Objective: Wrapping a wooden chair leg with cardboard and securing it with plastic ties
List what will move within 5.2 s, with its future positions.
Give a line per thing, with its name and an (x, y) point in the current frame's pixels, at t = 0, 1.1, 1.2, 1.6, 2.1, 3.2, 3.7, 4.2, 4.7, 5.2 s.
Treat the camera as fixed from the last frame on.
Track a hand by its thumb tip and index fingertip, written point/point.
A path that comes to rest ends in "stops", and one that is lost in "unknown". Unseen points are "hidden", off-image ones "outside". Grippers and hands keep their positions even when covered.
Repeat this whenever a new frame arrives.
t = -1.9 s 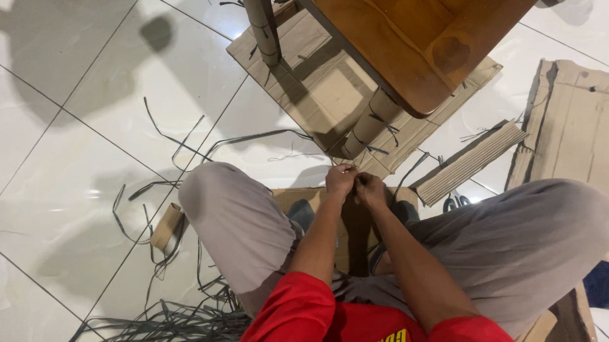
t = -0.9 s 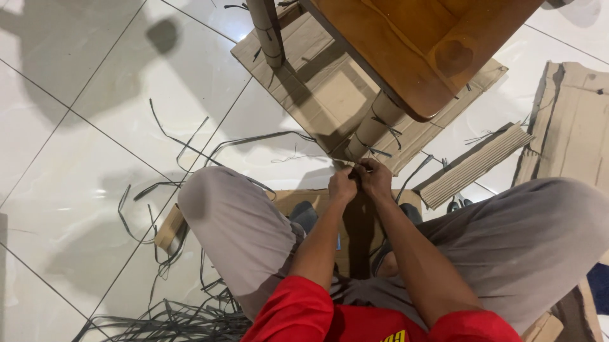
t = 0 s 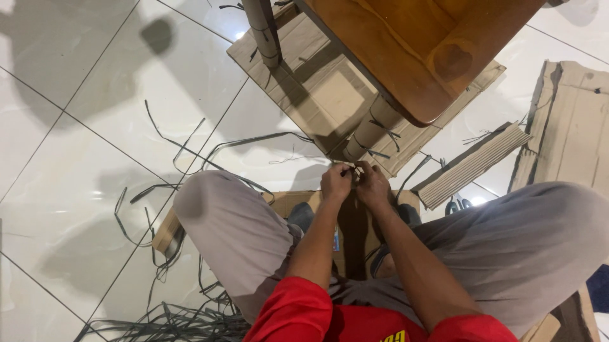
left hand: (349, 172)/(349, 169) (348, 179)/(350, 169) (348, 179)/(350, 170) (353, 169)/(353, 166) (351, 154)/(348, 153) (351, 166)/(350, 156) (354, 164)/(354, 161) (355, 168)/(357, 165) (344, 160)/(349, 160) (336, 156)/(342, 154)
right hand: (360, 179)/(357, 165) (362, 172)/(358, 167) (361, 172)/(357, 166) (356, 177)/(357, 166) (358, 167)/(355, 164) (358, 175)/(354, 166) (358, 168)/(353, 169) (364, 168)/(361, 169) (365, 171)/(367, 164) (373, 173)/(367, 165)

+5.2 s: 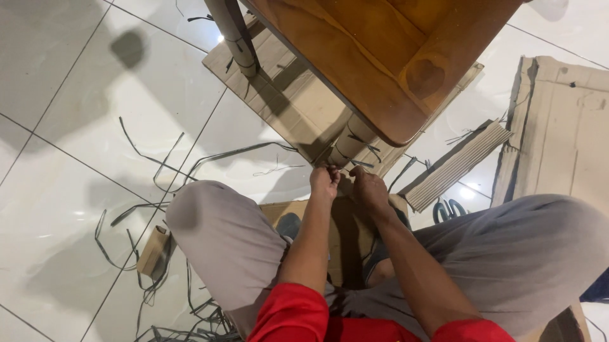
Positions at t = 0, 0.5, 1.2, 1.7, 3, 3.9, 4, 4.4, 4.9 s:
left hand: (322, 165)/(328, 163) (323, 160)/(326, 161) (316, 155)/(324, 155) (335, 169)/(331, 162) (341, 180)/(336, 175) (339, 182)/(337, 174) (338, 177)/(338, 174) (332, 165)/(325, 161) (339, 169)/(333, 167)
right hand: (359, 183)/(354, 174) (356, 185)/(348, 177) (355, 177)/(349, 175) (360, 173)/(354, 171) (350, 173)/(351, 170) (344, 174)/(342, 170) (343, 176)/(343, 171) (346, 175)/(345, 170) (346, 181)/(344, 173)

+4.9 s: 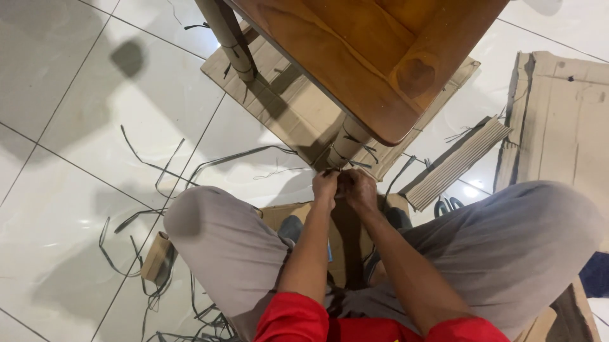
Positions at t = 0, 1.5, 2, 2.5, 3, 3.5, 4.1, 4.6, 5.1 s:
right hand: (345, 182)/(342, 174) (345, 175)/(344, 171) (343, 172)/(345, 170) (346, 172)/(346, 171) (344, 172)/(345, 171) (345, 171)/(345, 170) (349, 175)/(351, 172) (353, 178)/(354, 178) (347, 186)/(348, 182)

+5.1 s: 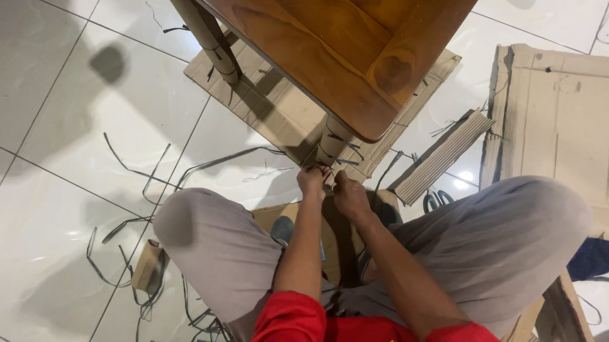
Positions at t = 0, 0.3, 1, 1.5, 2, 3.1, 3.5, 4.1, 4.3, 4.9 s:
corrugated cardboard strip: (442, 157) (442, 157) (442, 157) (442, 157) (442, 157) (442, 157) (442, 157) (442, 154) (434, 152) (431, 145)
black plastic tie: (384, 173) (384, 173) (384, 173) (384, 173) (370, 182) (378, 178) (376, 179) (377, 186) stops
left hand: (316, 168)/(320, 164) (314, 168)/(316, 164) (329, 170)/(326, 173) (333, 174)/(329, 172) (349, 188)/(337, 186) (375, 173)/(372, 173) (368, 180)/(363, 175) (365, 185)/(362, 180) (355, 177)/(354, 173) (321, 161)/(317, 160)
right hand: (336, 187)/(338, 183) (337, 189)/(337, 184) (331, 190)/(336, 185) (343, 199)/(341, 191) (360, 187)/(363, 180) (369, 180)/(369, 182) (374, 188)/(377, 183) (385, 189)/(389, 189) (388, 185)/(396, 182) (384, 169)/(395, 163)

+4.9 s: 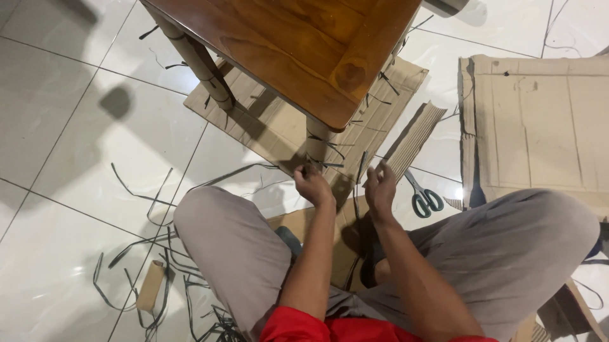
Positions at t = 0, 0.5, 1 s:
left hand: (310, 165)/(306, 165) (222, 69)/(221, 57) (288, 35)/(278, 5)
right hand: (370, 168)/(381, 163) (382, 71)/(400, 53) (390, 67)/(410, 46)

